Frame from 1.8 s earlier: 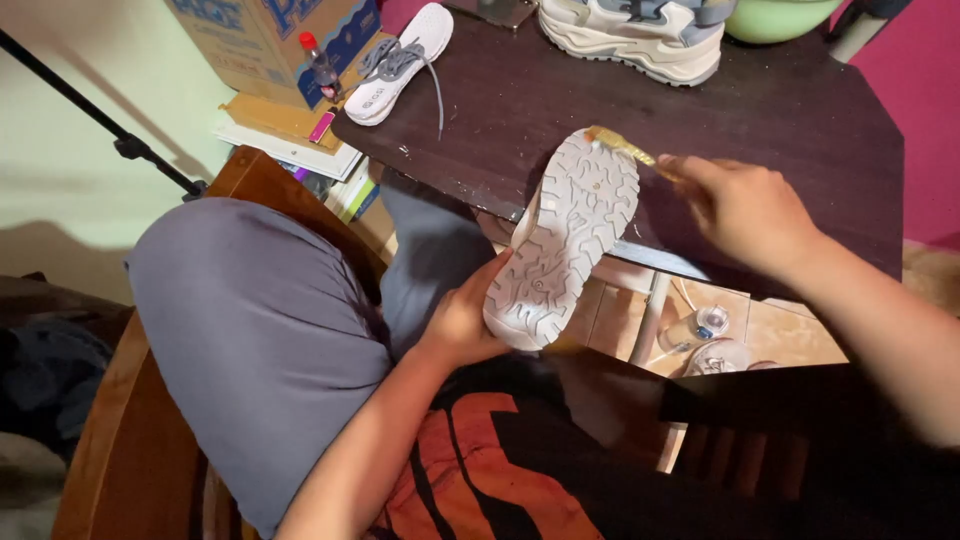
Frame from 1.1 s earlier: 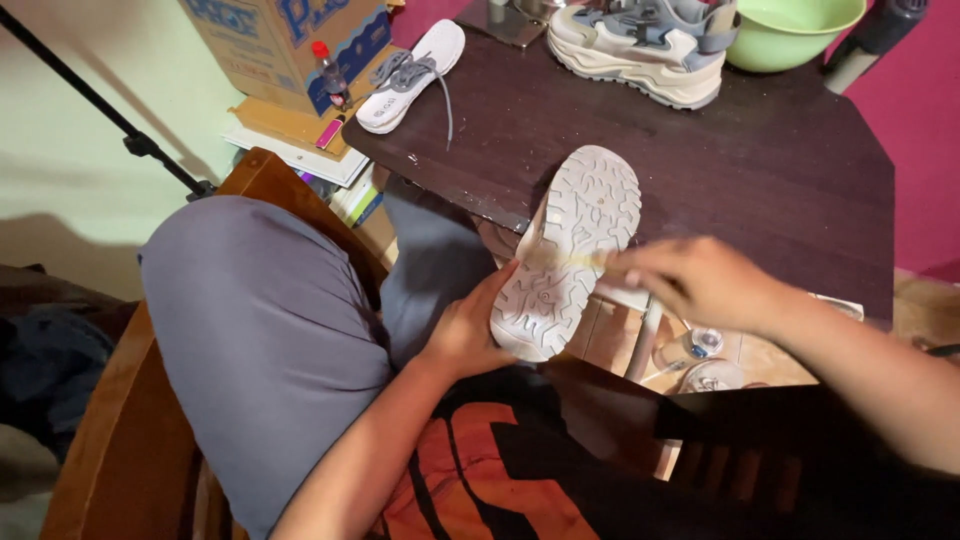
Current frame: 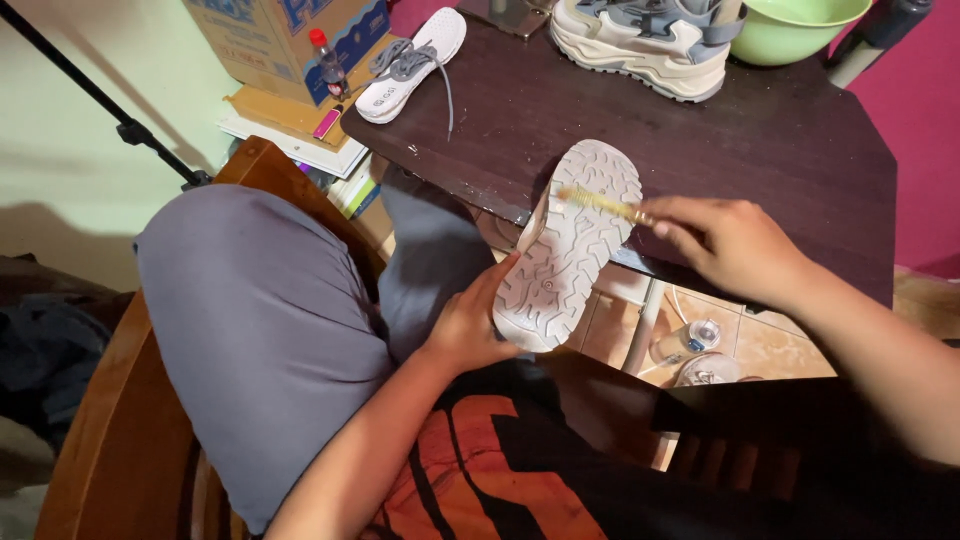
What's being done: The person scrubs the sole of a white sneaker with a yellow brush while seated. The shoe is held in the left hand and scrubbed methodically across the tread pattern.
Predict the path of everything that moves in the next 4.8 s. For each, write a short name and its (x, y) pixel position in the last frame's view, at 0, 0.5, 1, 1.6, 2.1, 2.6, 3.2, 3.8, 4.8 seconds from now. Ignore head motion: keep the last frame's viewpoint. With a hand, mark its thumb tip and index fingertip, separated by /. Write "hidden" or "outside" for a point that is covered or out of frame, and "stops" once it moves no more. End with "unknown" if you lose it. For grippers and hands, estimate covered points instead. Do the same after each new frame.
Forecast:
yellow toothbrush: (612, 207) (622, 215) (606, 203) (601, 259) (592, 260) (620, 267) (591, 298) (566, 293) (613, 235)
left hand: (524, 347)/(515, 254) (522, 348)/(515, 254) (523, 347)/(519, 250) (557, 352)/(524, 256) (568, 349)/(526, 256) (561, 353)/(523, 252) (562, 351)/(526, 254) (567, 346)/(532, 264) (558, 353)/(526, 251)
right hand: (659, 230)/(636, 209) (676, 233)/(651, 214) (651, 230)/(635, 212) (684, 297)/(634, 264) (647, 281)/(609, 260) (692, 291)/(657, 269) (660, 322)/(619, 308) (608, 316)/(579, 300) (679, 229)/(642, 221)

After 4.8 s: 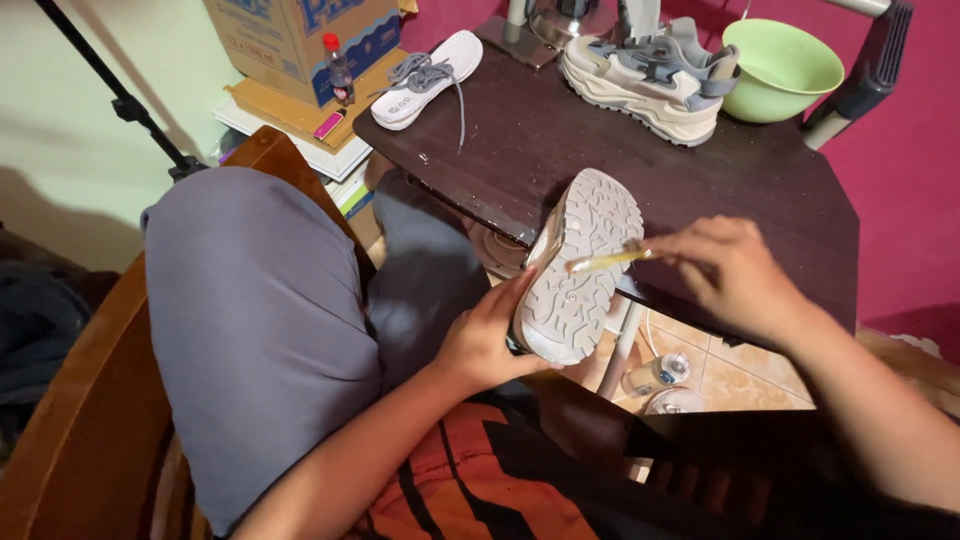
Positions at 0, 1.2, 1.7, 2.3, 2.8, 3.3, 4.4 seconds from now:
yellow toothbrush: (615, 258) (602, 267) (586, 276) (568, 311) (581, 301) (586, 269) (608, 271)
right hand: (676, 258)/(643, 247) (661, 264)/(633, 255) (642, 270)/(614, 264) (621, 294)/(586, 296) (637, 286)/(607, 283) (646, 262)/(609, 265) (668, 269)/(631, 256)

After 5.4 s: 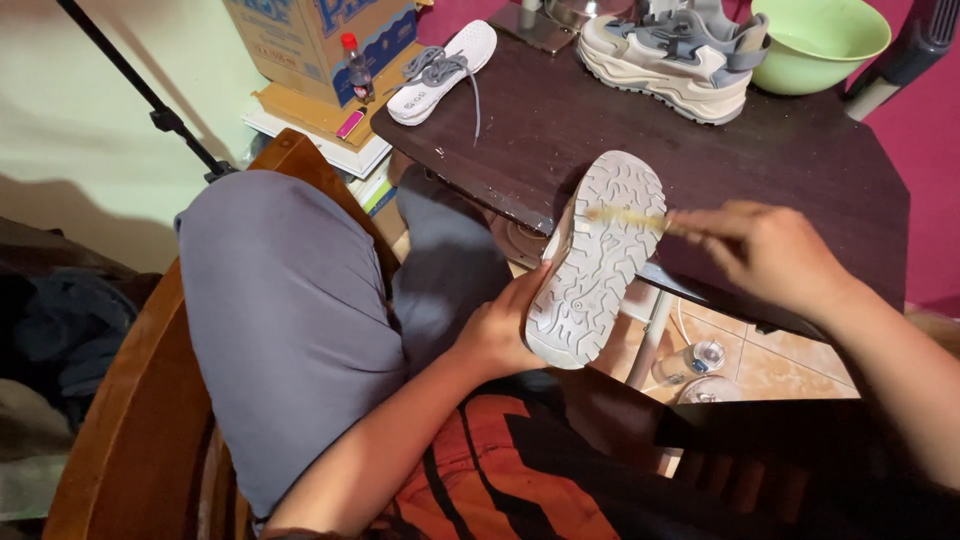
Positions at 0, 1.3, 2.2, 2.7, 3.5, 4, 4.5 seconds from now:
yellow toothbrush: (639, 219) (612, 276) (639, 221) (623, 260) (618, 271) (631, 232) (620, 241)
right hand: (706, 243)/(671, 219) (663, 297)/(620, 276) (693, 257)/(669, 231) (668, 276)/(645, 263) (666, 290)/(631, 273) (674, 256)/(654, 233) (658, 263)/(646, 253)

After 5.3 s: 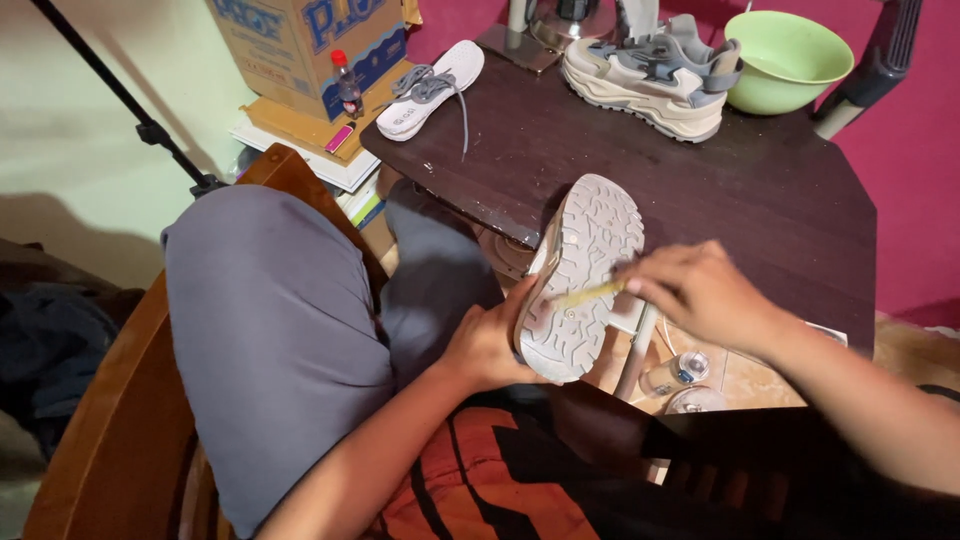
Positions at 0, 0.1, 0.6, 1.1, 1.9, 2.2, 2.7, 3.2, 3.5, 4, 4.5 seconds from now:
yellow toothbrush: (590, 294) (617, 252) (607, 262) (602, 265) (630, 232) (585, 298) (562, 331) (588, 303) (633, 232) (631, 231) (609, 250)
right hand: (626, 289)/(617, 287) (657, 250)/(648, 246) (632, 260)/(634, 264) (633, 261)/(632, 267) (672, 234)/(669, 228) (608, 294)/(610, 298) (600, 317)/(594, 317) (616, 296)/(609, 295) (671, 235)/(671, 228) (670, 232)/(668, 231) (649, 250)/(645, 248)

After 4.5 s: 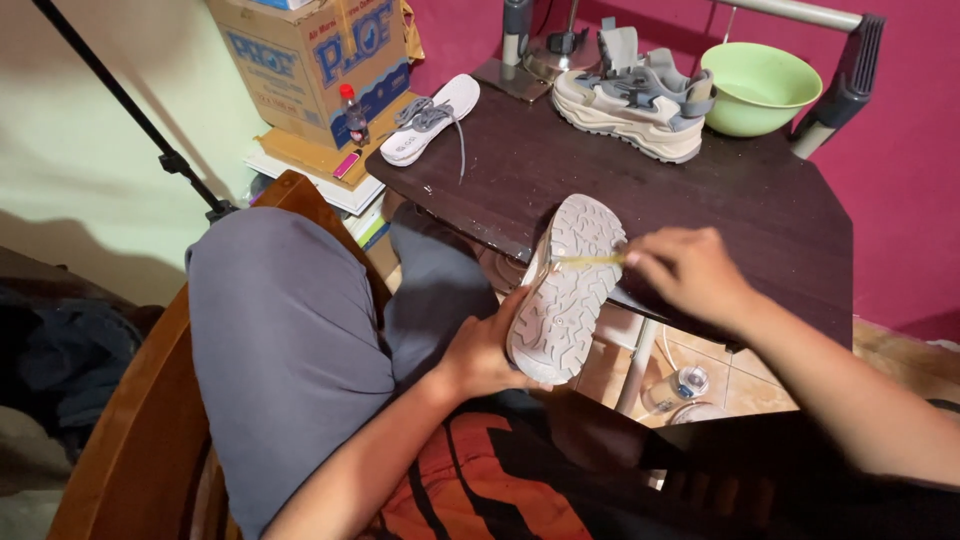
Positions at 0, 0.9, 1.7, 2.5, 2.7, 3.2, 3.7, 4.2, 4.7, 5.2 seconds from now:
yellow toothbrush: (594, 261) (557, 330) (659, 197) (555, 343) (587, 273) (598, 258) (588, 266) (581, 291) (584, 279) (574, 300)
right hand: (630, 260)/(626, 259) (586, 318)/(583, 319) (691, 228)/(678, 207) (598, 328)/(571, 316) (636, 270)/(619, 267) (650, 263)/(641, 262) (633, 268)/(630, 272) (616, 287)/(610, 289) (615, 269)/(606, 271) (603, 292)/(587, 283)

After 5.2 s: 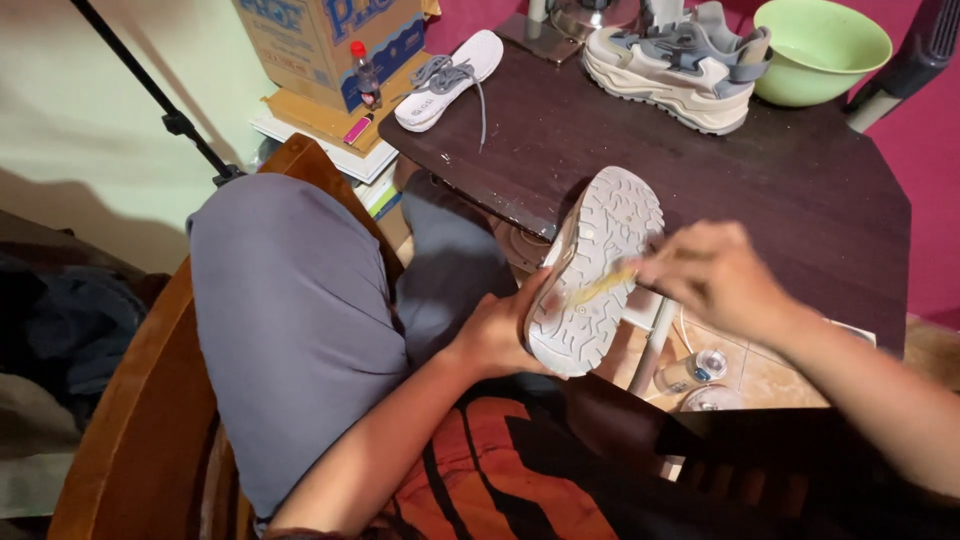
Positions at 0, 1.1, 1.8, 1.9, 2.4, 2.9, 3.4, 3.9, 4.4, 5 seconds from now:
yellow toothbrush: (606, 283) (620, 254) (654, 213) (620, 255) (646, 218) (619, 254) (621, 268) (647, 206) (614, 245) (636, 224)
right hand: (638, 275)/(621, 265) (654, 254)/(640, 251) (710, 231)/(691, 206) (667, 256)/(657, 256) (702, 236)/(683, 213) (675, 265)/(652, 239) (668, 261)/(648, 247) (694, 227)/(683, 207) (660, 270)/(641, 247) (683, 245)/(676, 240)

